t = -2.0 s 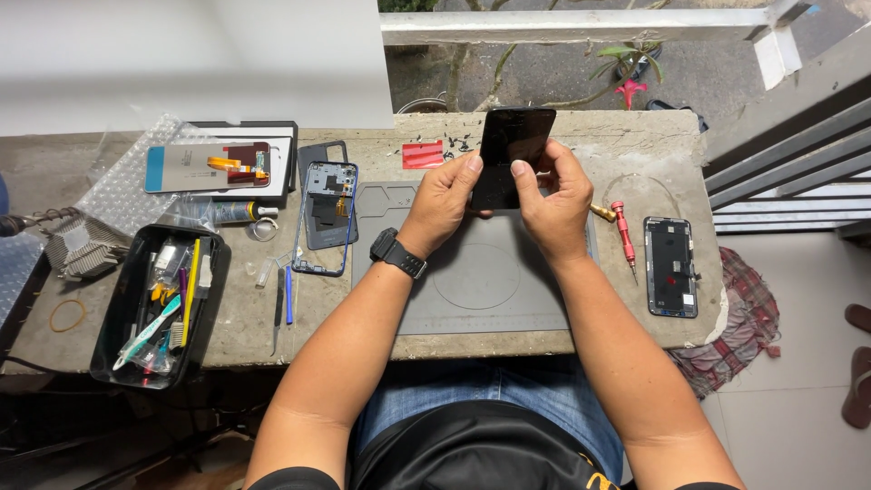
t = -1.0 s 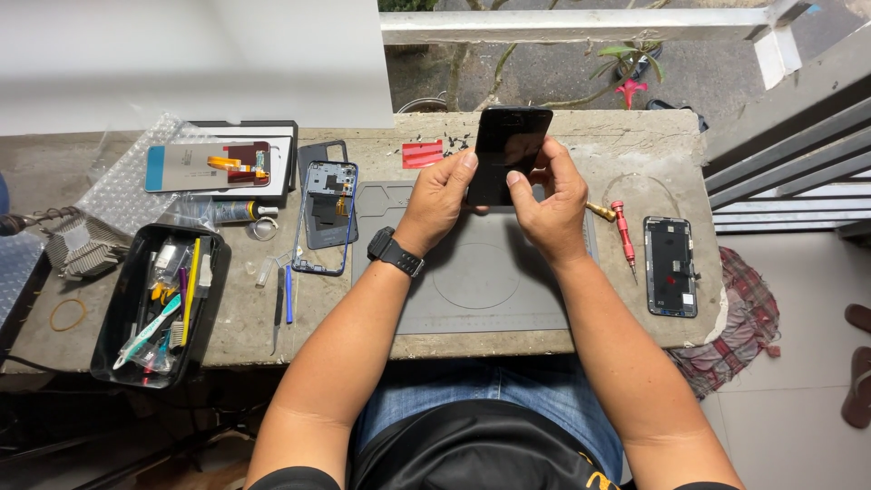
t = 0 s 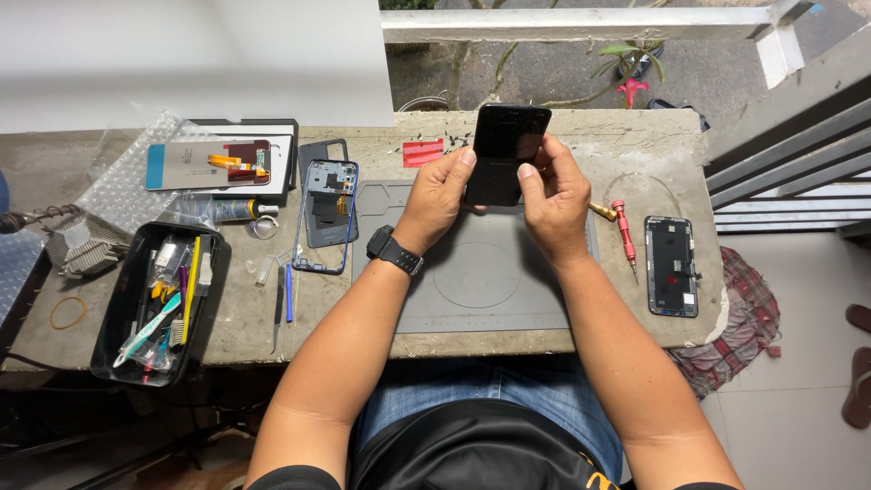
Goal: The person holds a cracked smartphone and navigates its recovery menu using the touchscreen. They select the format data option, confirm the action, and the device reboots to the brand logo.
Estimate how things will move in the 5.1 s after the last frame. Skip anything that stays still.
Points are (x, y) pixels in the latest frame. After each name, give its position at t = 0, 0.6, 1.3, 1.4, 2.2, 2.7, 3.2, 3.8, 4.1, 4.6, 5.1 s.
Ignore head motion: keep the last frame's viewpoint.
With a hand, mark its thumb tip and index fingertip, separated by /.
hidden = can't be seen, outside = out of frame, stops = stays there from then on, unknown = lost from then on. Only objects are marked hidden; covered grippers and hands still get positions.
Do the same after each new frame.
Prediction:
right hand: (529, 163)/(532, 135) (543, 155)/(532, 139) stops

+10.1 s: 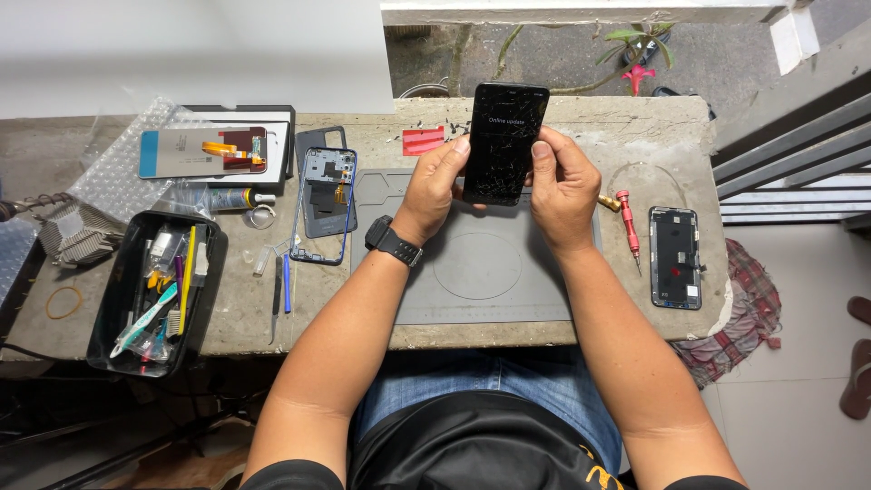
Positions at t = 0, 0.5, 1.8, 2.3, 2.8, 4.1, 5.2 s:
left hand: (469, 143)/(492, 132) (471, 147)/(493, 143) (490, 181)/(502, 158) stops
right hand: (542, 140)/(534, 127) (549, 141)/(538, 125) (550, 148)/(567, 104) stops

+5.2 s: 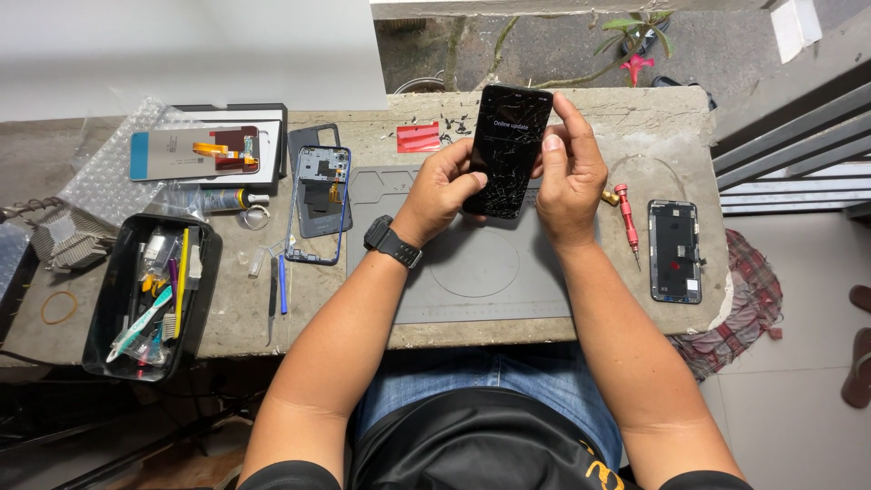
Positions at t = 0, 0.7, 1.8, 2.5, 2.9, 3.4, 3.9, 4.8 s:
left hand: (485, 178)/(499, 159) (484, 178)/(495, 162) (486, 177)/(494, 164) (484, 177)/(494, 162) (482, 172)/(492, 155) (484, 175)/(493, 150) (469, 157)/(498, 147) (478, 168)/(508, 148)
right hand: (553, 136)/(560, 99) (552, 135)/(559, 100) (550, 136)/(557, 100) (548, 137)/(559, 100) (549, 137)/(557, 101) (546, 135)/(548, 105) (548, 134)/(551, 103) (534, 136)/(563, 111)

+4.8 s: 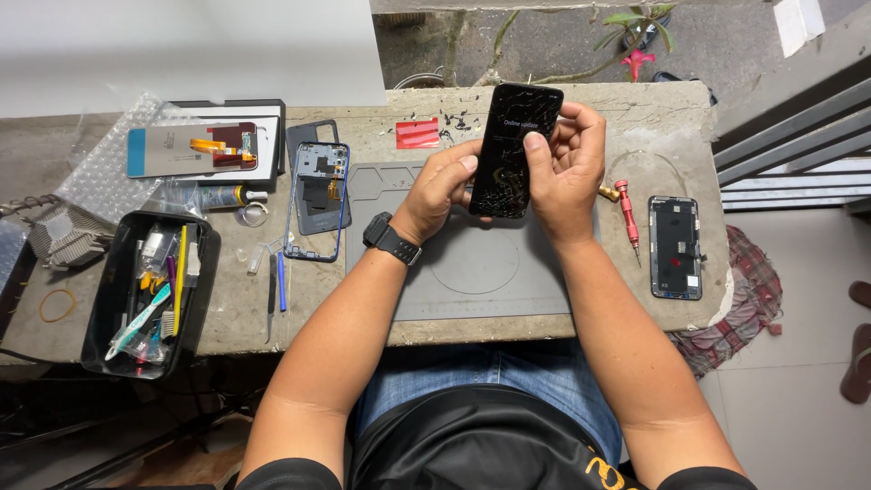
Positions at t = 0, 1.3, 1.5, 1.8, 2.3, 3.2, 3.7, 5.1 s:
cracked black smartphone: (514, 150) (487, 132) (481, 132) (472, 148) (473, 146) (475, 152) (472, 156) (482, 151)
left hand: (478, 165)/(508, 144) (463, 149)/(468, 109) (461, 142)/(469, 109) (427, 124)/(452, 129) (438, 122)/(459, 131) (434, 122)/(455, 155) (438, 121)/(452, 162) (453, 125)/(469, 101)
right hand: (534, 132)/(564, 106) (532, 143)/(519, 109) (515, 149)/(508, 114) (503, 158)/(496, 128) (503, 156)/(495, 127) (515, 157)/(503, 136) (512, 157)/(497, 143) (522, 148)/(510, 130)

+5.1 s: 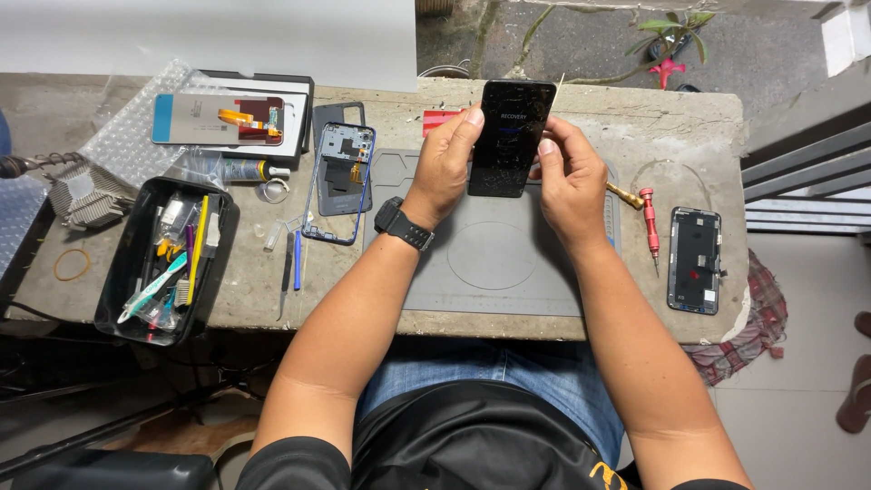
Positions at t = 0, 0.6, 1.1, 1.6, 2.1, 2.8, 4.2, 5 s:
right hand: (549, 139)/(539, 120) (524, 142)/(544, 118) (527, 142)/(540, 127) (551, 144)/(546, 124) (542, 145)/(539, 118) (554, 137)/(548, 116) stops

